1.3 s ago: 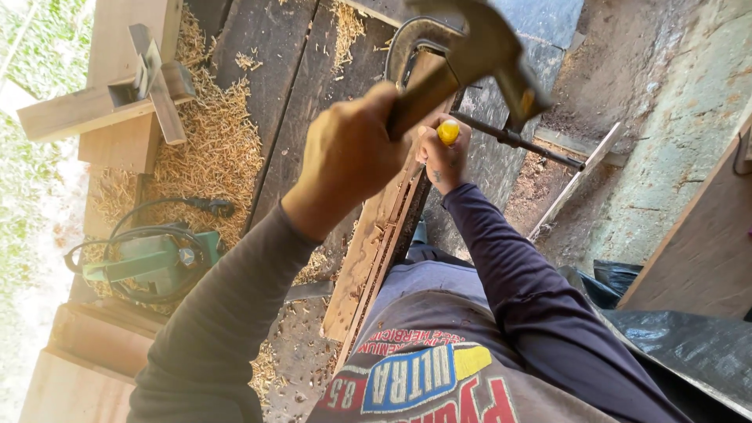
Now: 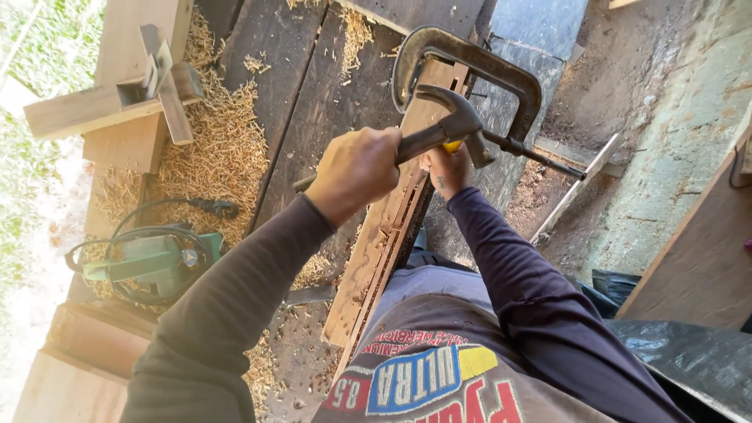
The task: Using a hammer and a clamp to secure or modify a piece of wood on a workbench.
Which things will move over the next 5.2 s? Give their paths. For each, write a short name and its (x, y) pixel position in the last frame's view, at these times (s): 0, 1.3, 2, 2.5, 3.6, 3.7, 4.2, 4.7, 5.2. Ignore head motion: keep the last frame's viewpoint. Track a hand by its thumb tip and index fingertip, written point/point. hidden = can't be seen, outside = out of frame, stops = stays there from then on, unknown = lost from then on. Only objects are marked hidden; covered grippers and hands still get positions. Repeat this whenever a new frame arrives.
claw hammer: (432, 135) (430, 132) (421, 127) (424, 128) (328, 234) (330, 238) (343, 237) (345, 245) (345, 246)
yellow-handled chisel: (450, 146) (449, 145) (446, 136) (457, 131) (463, 122) stops
left hand: (393, 153)/(389, 154) (392, 152)/(390, 150) (388, 144)/(390, 147) (392, 159)/(390, 157) (333, 266)/(330, 261) (336, 269)/(332, 266) (348, 268)/(343, 262) (350, 276)/(343, 271) (350, 277)/(345, 267)
right hand: (425, 145)/(430, 147) (429, 142)/(436, 144) (428, 139)/(435, 142) (434, 125)/(437, 135) (441, 119)/(452, 130) stops

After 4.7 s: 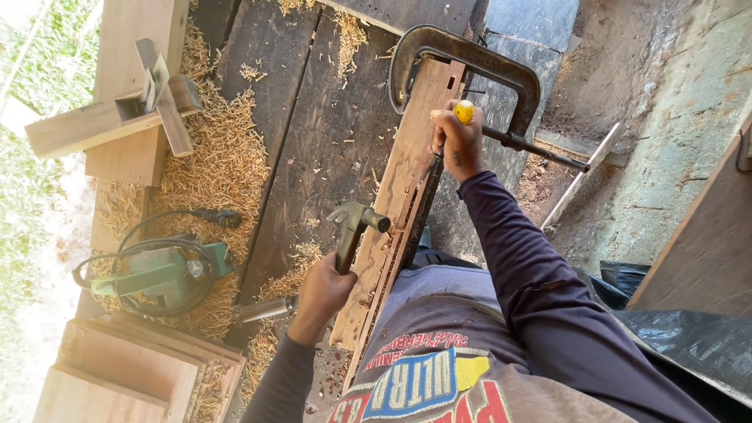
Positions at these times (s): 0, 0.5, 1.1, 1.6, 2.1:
claw hammer: (348, 244) (348, 246) (391, 132) (442, 112) (438, 114)
yellow-handled chisel: (461, 118) (461, 117) (450, 122) (450, 133) (450, 132)
left hand: (354, 275)/(347, 271) (353, 276)/(348, 266) (377, 172)/(368, 171) (402, 136)/(394, 137) (400, 139)/(397, 135)
right hand: (436, 113)/(444, 126) (436, 112)/(444, 124) (417, 125)/(427, 129) (426, 125)/(432, 134) (424, 131)/(430, 136)

